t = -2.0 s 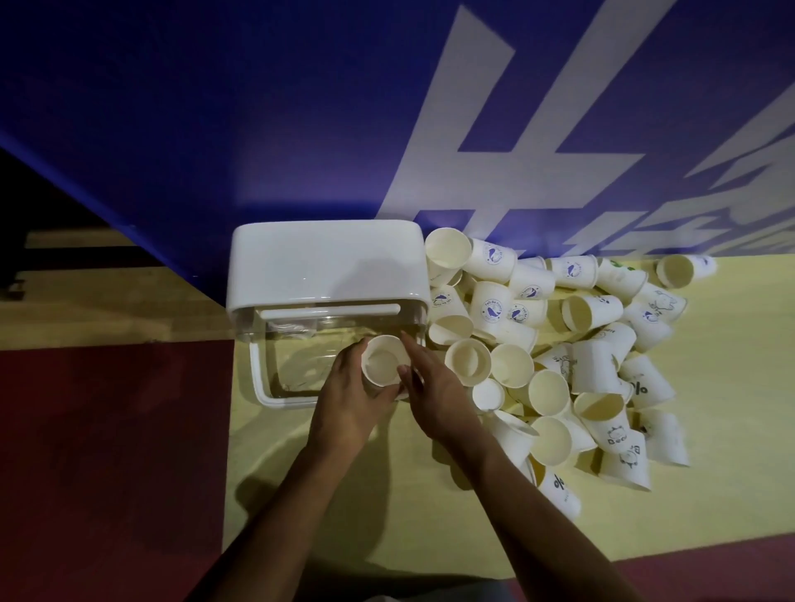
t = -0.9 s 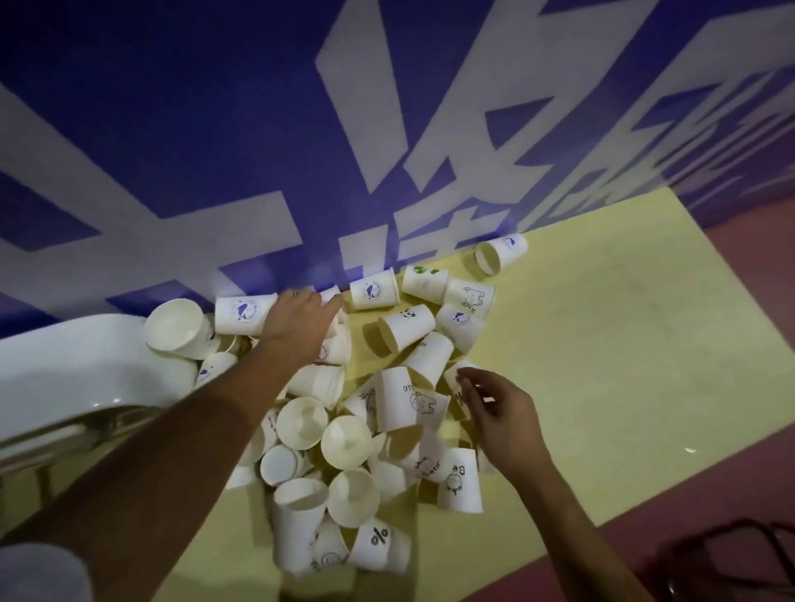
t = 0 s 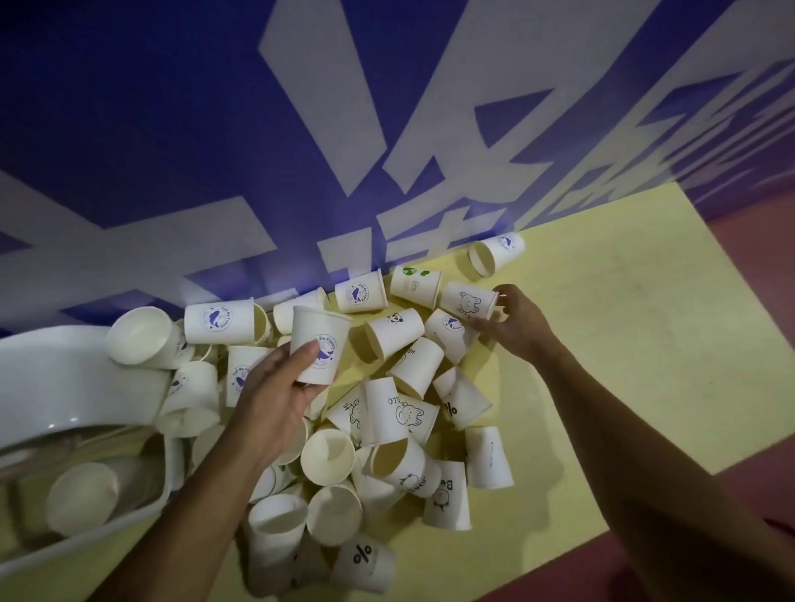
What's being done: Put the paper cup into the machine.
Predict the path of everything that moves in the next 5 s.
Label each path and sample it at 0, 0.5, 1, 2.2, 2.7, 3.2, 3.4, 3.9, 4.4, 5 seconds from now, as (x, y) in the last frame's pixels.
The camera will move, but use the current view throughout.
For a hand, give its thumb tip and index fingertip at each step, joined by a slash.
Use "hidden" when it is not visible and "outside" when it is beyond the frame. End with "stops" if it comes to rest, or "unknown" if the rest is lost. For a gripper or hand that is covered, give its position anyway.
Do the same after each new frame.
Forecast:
white paper cup with blue round logo: (318, 344) (160, 497) outside (38, 514) (97, 491) stops
white paper cup with cartoon animal drawing: (468, 302) (256, 433) (21, 554) hidden hidden hidden hidden hidden hidden hidden
white paper cup: (147, 339) (147, 339) (147, 339) (147, 339) (147, 339) (147, 339) (147, 339) (147, 339) (159, 328) (277, 369)
left hand: (325, 346)/(322, 342) (169, 548)/(141, 470) outside (56, 544)/(2, 481) (96, 526)/(68, 461) (106, 531)/(59, 470) (84, 563)/(18, 519) (203, 387)/(158, 340) (181, 354)/(126, 333) (308, 390)/(261, 340)
right hand: (471, 322)/(491, 296) (255, 483)/(294, 382) outside/(26, 500) (19, 543)/(31, 489) (88, 507)/(98, 460) (91, 499)/(99, 452) (119, 508)/(111, 477) (305, 489)/(291, 466) (429, 416)/(417, 401) (447, 356)/(466, 342)

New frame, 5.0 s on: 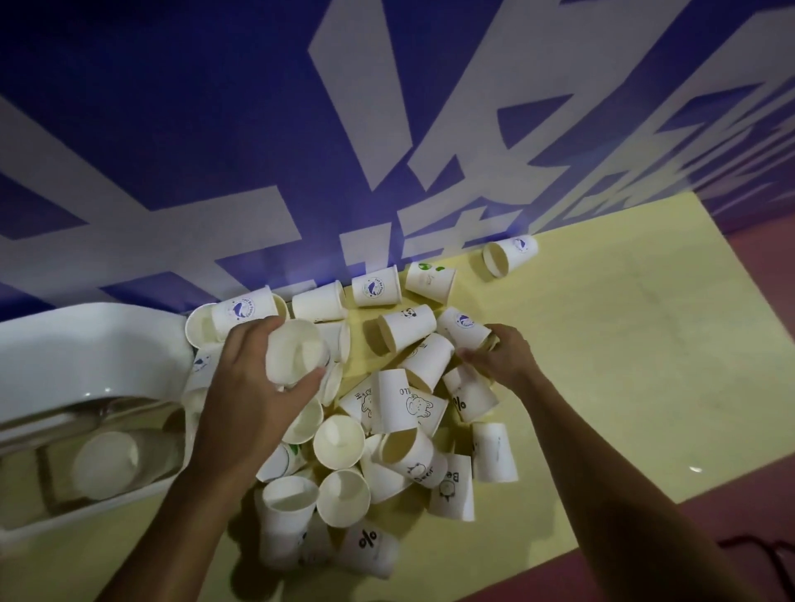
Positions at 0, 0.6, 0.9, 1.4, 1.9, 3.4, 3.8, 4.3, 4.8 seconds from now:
white paper cup: (296, 353) (243, 395) (97, 492) outside outside (114, 464) (108, 469) stops
white paper cup with blue round logo: (465, 331) (402, 357) (190, 449) (32, 509) (81, 477) hidden hidden hidden hidden
left hand: (324, 374)/(282, 324) (274, 420)/(234, 364) (128, 521)/(88, 455) outside outside (122, 494)/(85, 440) (95, 524)/(58, 472) (364, 386)/(334, 337) (414, 347)/(398, 300)
right hand: (457, 352)/(476, 340) (393, 380)/(433, 325) (177, 485)/(232, 393) (3, 551)/(51, 457) (35, 511)/(102, 434) (129, 461)/(123, 431) (177, 459)/(170, 438) (411, 409)/(400, 390) (504, 360)/(491, 350)

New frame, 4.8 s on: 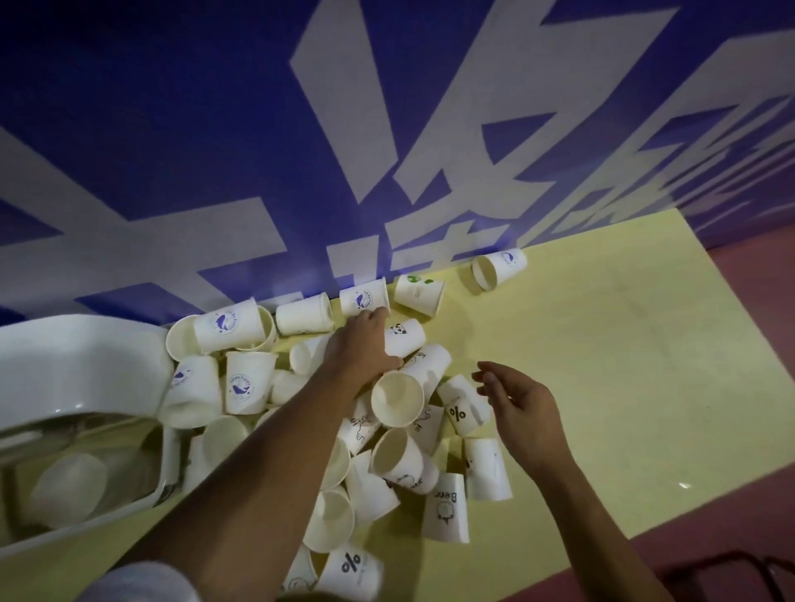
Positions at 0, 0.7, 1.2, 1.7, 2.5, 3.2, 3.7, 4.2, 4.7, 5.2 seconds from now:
white paper cup with small dark print: (401, 338) (365, 316) (332, 327) (191, 443) outside outside outside (64, 486) (66, 491) (79, 470)
white paper cup with blue round logo: (499, 268) (493, 266) (481, 276) (306, 387) (0, 511) (61, 494) hidden hidden hidden hidden
left hand: (400, 361)/(385, 313) (372, 341)/(353, 295) (358, 346)/(318, 294) (219, 477)/(165, 404) outside outside outside (56, 519)/(27, 456) (65, 533)/(30, 468) (78, 554)/(61, 481)
right hand: (490, 376)/(477, 365) (487, 296)/(474, 252) (472, 292)/(481, 254) (264, 416)/(316, 349) outside (13, 537)/(61, 459) outside (74, 494)/(73, 452) (70, 499)/(82, 451) (50, 512)/(74, 461)

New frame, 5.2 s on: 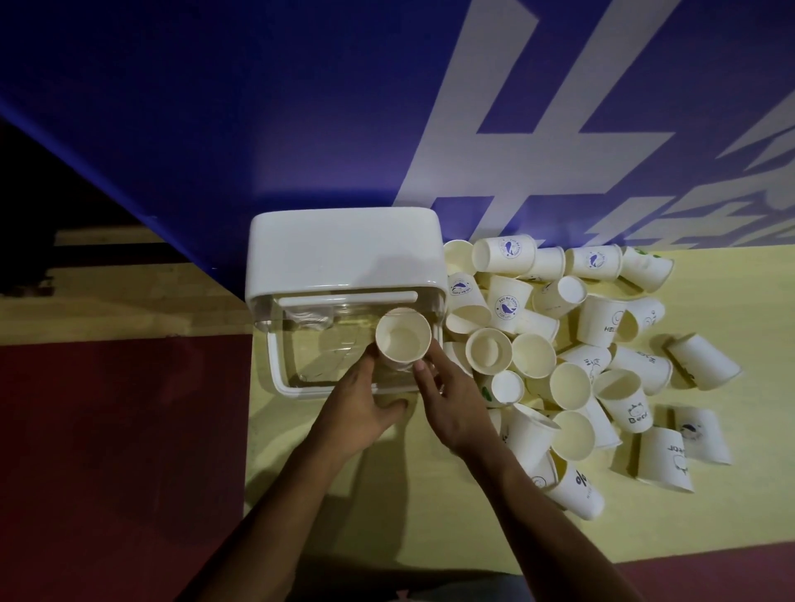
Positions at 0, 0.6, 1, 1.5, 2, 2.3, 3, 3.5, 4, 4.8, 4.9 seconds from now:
white paper cup with small dark print: (402, 338) (390, 307) (393, 309) hidden hidden hidden hidden hidden hidden hidden hidden
white HELLO smiley paper cup: (600, 320) (600, 320) (600, 320) (600, 320) (600, 320) (601, 313) (596, 312) (556, 349) (331, 378) (332, 359) (329, 360)
white paper cup with percent sign: (704, 361) (704, 361) (704, 361) (704, 361) (704, 361) (704, 361) (698, 359) (716, 354) (443, 370) (358, 347) (347, 349)
left hand: (406, 400)/(386, 343) (381, 349)/(382, 314) (381, 352)/(378, 319) (466, 381)/(461, 344) (687, 355)/(652, 312) (647, 325)/(596, 294) (632, 319)/(594, 286) (596, 386)/(569, 318) (348, 412)/(315, 353) (325, 387)/(316, 339) (329, 385)/(317, 342)
right hand: (416, 358)/(418, 326) (404, 313)/(403, 309) (395, 316)/(404, 302) (524, 404)/(516, 381) (740, 433)/(729, 412) (787, 421)/(771, 405) (700, 390)/(723, 365) (725, 371)/(762, 339) (432, 401)/(471, 344) (330, 374)/(357, 320) (321, 378)/(342, 322)

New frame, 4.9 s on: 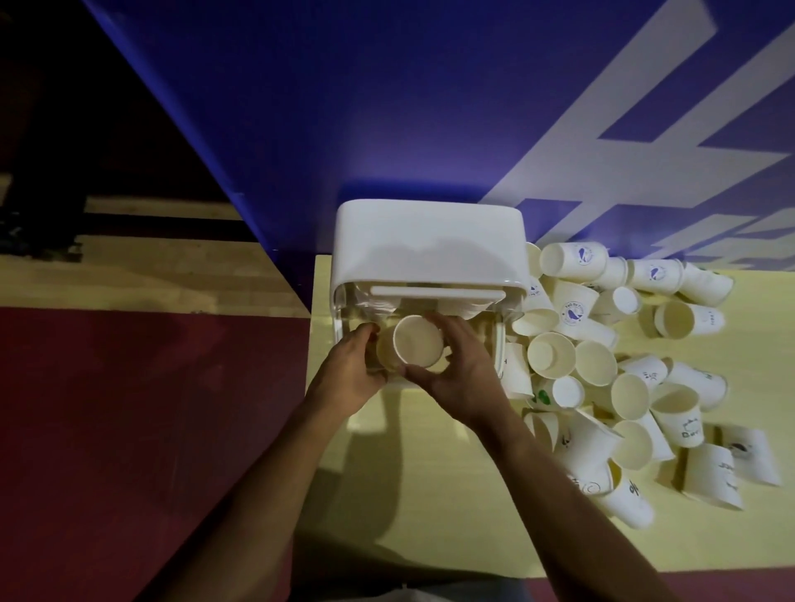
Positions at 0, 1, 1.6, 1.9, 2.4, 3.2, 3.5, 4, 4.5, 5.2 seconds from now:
white paper cup with percent sign: (416, 343) (385, 349) (377, 350) (377, 350) (377, 350) (377, 350) (377, 350) (377, 350) hidden hidden
white HELLO smiley paper cup: (689, 320) (689, 320) (689, 320) (701, 323) (704, 316) (694, 354) (623, 387) (356, 410) (328, 397) (381, 352)
white paper cup with green leaf print: (706, 285) (706, 285) (706, 285) (706, 285) (706, 285) outside (766, 360) (445, 362) (381, 352) hidden
left hand: (394, 377)/(383, 332) (384, 369)/(379, 325) (700, 366)/(688, 321) (727, 348)/(711, 296) (735, 342)/(724, 296) (772, 375)/(716, 323) (683, 426)/(646, 353) (392, 442)/(347, 381) (359, 427)/(321, 369) (408, 375)/(373, 325)
right hand: (400, 370)/(422, 316) (417, 374)/(430, 328) (721, 407)/(727, 379) outside outside outside (767, 390)/outside (439, 385)/(469, 333) (369, 380)/(392, 330) (404, 351)/(399, 329)

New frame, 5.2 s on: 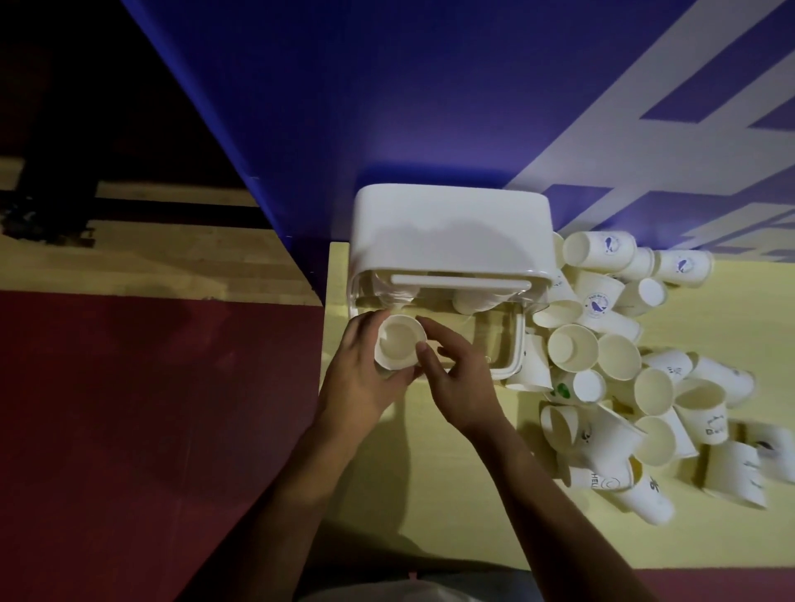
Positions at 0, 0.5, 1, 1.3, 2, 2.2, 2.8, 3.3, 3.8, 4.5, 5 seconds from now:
white paper cup with animal drawing and lettering: (722, 380) (722, 380) (722, 380) (722, 380) (706, 381) (789, 364) (740, 381) (442, 363) (396, 338) (371, 349) hidden
white paper cup with black print: (770, 452) (770, 452) (770, 452) (770, 452) (770, 452) (773, 456) outside (572, 384) (518, 372) (398, 339) (393, 337)
left hand: (426, 367)/(391, 315) (422, 356)/(384, 312) (602, 397)/(576, 345) (752, 436)/(746, 371) (733, 400)/(734, 363) outside outside/(769, 357) (486, 394)/(433, 335) (421, 364)/(386, 318) (372, 364)/(361, 321) (376, 352)/(376, 318)
right hand: (422, 342)/(418, 319) (420, 338)/(413, 311) (641, 399)/(634, 374) outside outside (790, 475)/(788, 488) outside (574, 410)/(610, 352) (502, 394)/(547, 337) (374, 369)/(404, 309) (386, 355)/(391, 303)

